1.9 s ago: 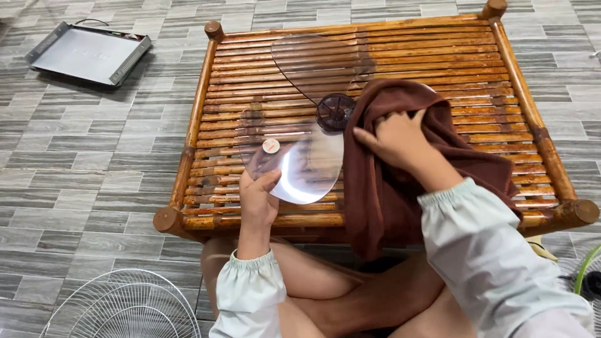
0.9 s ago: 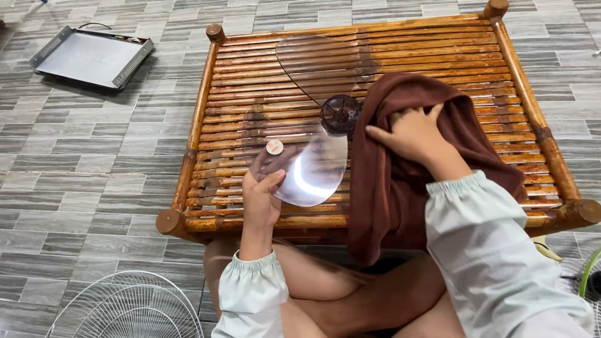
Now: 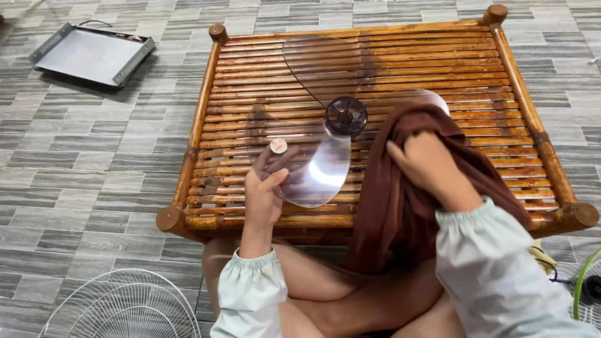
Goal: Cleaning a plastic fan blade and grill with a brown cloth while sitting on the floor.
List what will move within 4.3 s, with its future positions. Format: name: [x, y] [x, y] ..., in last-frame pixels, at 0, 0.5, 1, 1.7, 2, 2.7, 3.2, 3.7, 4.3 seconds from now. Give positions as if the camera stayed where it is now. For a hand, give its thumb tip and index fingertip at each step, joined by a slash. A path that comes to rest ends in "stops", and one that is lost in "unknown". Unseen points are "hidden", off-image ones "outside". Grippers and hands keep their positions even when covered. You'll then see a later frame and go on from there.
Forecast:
clear plastic fan blade: [345, 117] [346, 118] [343, 113] [344, 107] [343, 111] [349, 106] [341, 110] [348, 113] [343, 114]
brown cloth: [418, 183] [420, 188] [417, 169] [418, 200] [423, 175] [397, 184] [389, 168] [433, 185] [411, 158]
left hand: [284, 172]/[272, 143] [281, 171]/[270, 142] [285, 174]/[273, 143] [286, 169]/[273, 138] [286, 172]/[271, 141] [287, 166]/[286, 134] [284, 168]/[270, 142] stops
right hand: [384, 146]/[411, 156] [378, 175]/[401, 164] [407, 132]/[422, 129] [404, 187]/[412, 180] [409, 124]/[420, 124] [368, 166]/[377, 150] [376, 120]/[388, 115] [402, 178]/[420, 169] [364, 106]/[372, 99]

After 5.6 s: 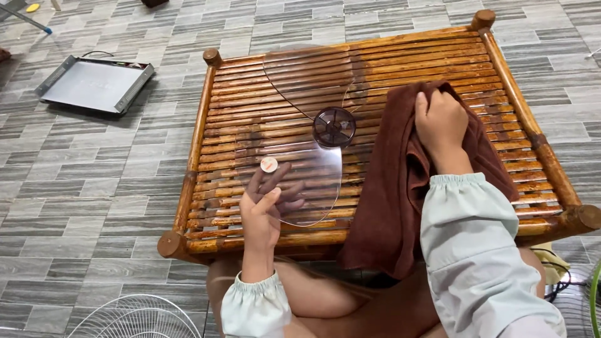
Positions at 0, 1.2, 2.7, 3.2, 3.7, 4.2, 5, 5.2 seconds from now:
clear plastic fan blade: [334, 128] [340, 136] [324, 121] [324, 121] [326, 122] [323, 121] [319, 116] [326, 114]
left hand: [276, 192]/[265, 164] [273, 196]/[264, 166] [266, 198]/[253, 166] [264, 199]/[248, 165] [265, 201]/[250, 166] [267, 197]/[252, 166] [265, 197]/[248, 166] [270, 199]/[252, 163]
right hand: [418, 95]/[430, 105] [407, 103]/[417, 114] [440, 85]/[436, 81] [450, 89]/[452, 73] [453, 90]/[456, 82] [419, 98]/[430, 93] [421, 98]/[429, 92] [450, 93]/[450, 88]

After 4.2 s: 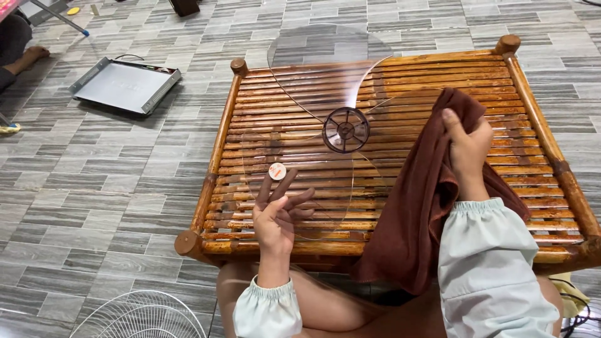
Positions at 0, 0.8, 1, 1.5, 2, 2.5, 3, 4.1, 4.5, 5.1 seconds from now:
clear plastic fan blade: [346, 130] [342, 124] [350, 123] [332, 114] [336, 118] [335, 116] [334, 110] [361, 137] [360, 136] [361, 141]
brown cloth: [432, 192] [432, 190] [433, 192] [427, 189] [431, 192] [424, 200] [425, 189] [440, 180] [436, 178] [471, 190]
left hand: [285, 199]/[272, 169] [283, 199]/[268, 168] [288, 202]/[273, 166] [282, 193]/[265, 165] [281, 189]/[268, 163] [285, 186]/[271, 160] [282, 184]/[270, 158] [294, 189]/[290, 174] [299, 190]/[291, 163] [299, 190]/[288, 164]
right hand: [442, 113]/[454, 109] [445, 113]/[453, 108] [475, 110]/[475, 105] [428, 119]/[444, 107] [450, 116]/[456, 107] [408, 147]/[427, 131] [431, 138]/[443, 126] [410, 140]/[421, 129] [406, 135]/[414, 128] [439, 157]/[447, 151]

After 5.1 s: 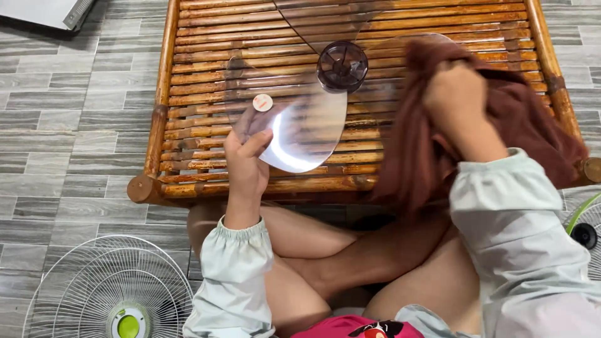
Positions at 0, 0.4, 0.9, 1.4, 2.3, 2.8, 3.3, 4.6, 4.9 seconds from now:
clear plastic fan blade: [342, 67] [341, 68] [342, 65] [344, 68] [337, 56] [337, 56] [331, 67] stops
brown cloth: [460, 122] [444, 155] [464, 125] [443, 122] [454, 168] [491, 139] [527, 104] [453, 66] [437, 68]
left hand: [269, 132]/[254, 101] [263, 134]/[250, 105] [268, 135]/[262, 97] [266, 137]/[260, 101] [286, 128]/[260, 103] [344, 194]/[339, 143] [344, 191]/[323, 164] [341, 185]/[335, 153] [337, 181]/[336, 152]
right hand: [430, 85]/[439, 78] [371, 156]/[385, 139] [440, 53]/[469, 37] [384, 88]/[409, 68] [415, 134]/[439, 136] [563, 92]/[580, 80] [535, 80]/[517, 100] [404, 10]/outside [367, 35]/[370, 14]

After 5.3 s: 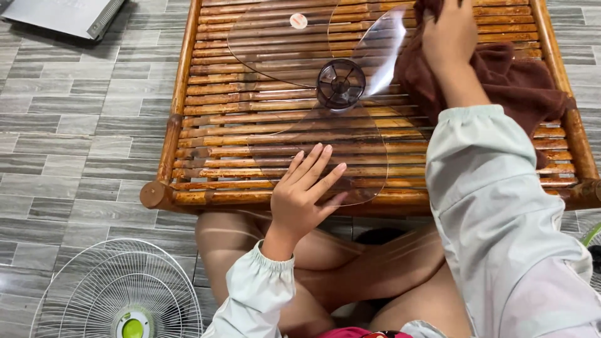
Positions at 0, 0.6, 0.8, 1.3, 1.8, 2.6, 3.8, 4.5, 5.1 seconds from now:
clear plastic fan blade: [340, 84] [341, 84] [336, 83] [335, 88] [333, 89] [336, 98] [342, 92] stops
brown cloth: [479, 84] [482, 90] [454, 105] [456, 112] [517, 147] [482, 141] [465, 97] [477, 91] [462, 108]
right hand: [423, 17]/outside [422, 43]/[439, 29] [382, 85]/[391, 62] [377, 82]/[391, 67] [444, 116]/[462, 104] [411, 106]/[420, 92] [383, 63]/[386, 43] [414, 45]/[430, 20] [379, 70]/[394, 50]

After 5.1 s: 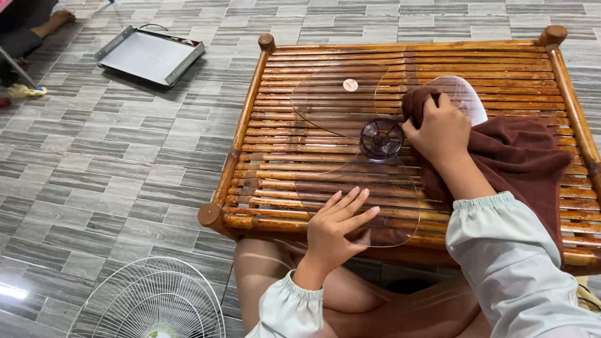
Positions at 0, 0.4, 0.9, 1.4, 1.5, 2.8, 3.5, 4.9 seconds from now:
clear plastic fan blade: [381, 139] [381, 138] [381, 138] [380, 139] [380, 138] [377, 133] [378, 133] [394, 139]
brown cloth: [493, 160] [494, 156] [493, 155] [494, 158] [493, 160] [476, 142] [478, 142] [521, 155]
right hand: [412, 121]/[427, 106] [408, 125]/[424, 107] [403, 133]/[420, 107] [402, 132]/[420, 108] [398, 133]/[418, 109] [388, 107]/[401, 96] [391, 103]/[383, 91] [498, 85]/[504, 88]

